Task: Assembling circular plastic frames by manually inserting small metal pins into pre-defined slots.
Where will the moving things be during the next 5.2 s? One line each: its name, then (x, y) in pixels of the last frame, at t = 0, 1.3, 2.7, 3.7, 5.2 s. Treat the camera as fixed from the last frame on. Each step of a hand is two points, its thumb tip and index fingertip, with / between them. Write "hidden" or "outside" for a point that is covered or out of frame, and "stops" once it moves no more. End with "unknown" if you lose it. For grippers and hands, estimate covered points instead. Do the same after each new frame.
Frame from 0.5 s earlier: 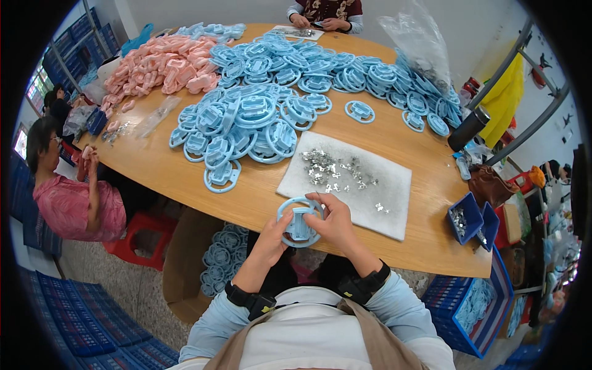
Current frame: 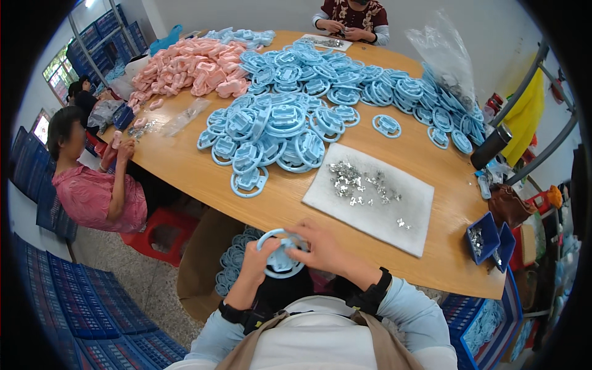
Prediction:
light blue circular plastic frame: hidden (289, 198) (317, 224) (320, 232) (320, 231)
small metal pin clip: hidden hidden (353, 201) (322, 223) hidden
left hand: (274, 241)/(280, 239) (276, 202)/(275, 192) (311, 221)/(315, 213) (316, 219)/(319, 214) (318, 225)/(319, 220)
right hand: (291, 252)/(291, 232) (327, 210)/(322, 199) (363, 204)/(364, 202) (330, 227)/(325, 216) (334, 238)/(328, 222)

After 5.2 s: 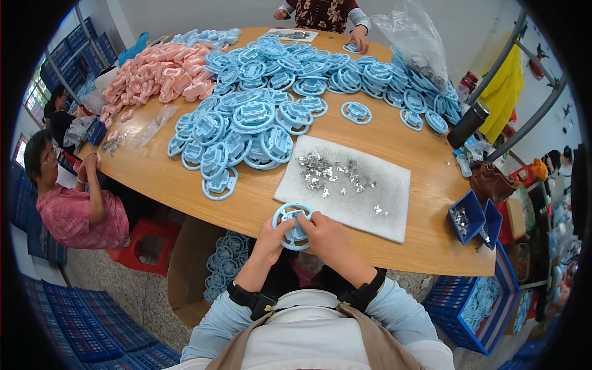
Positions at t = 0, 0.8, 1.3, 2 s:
light blue circular plastic frame: (295, 227) (303, 245) (298, 221) (300, 222)
thin metal pick tool: hidden (320, 223) (344, 191) (389, 201)
left hand: (293, 220)/(293, 215) (303, 236)/(307, 233) (288, 208)/(295, 206) (292, 213)/(295, 209)
right hand: (311, 232)/(302, 216) (316, 220)/(315, 214) (345, 198)/(346, 198) (383, 204)/(383, 202)

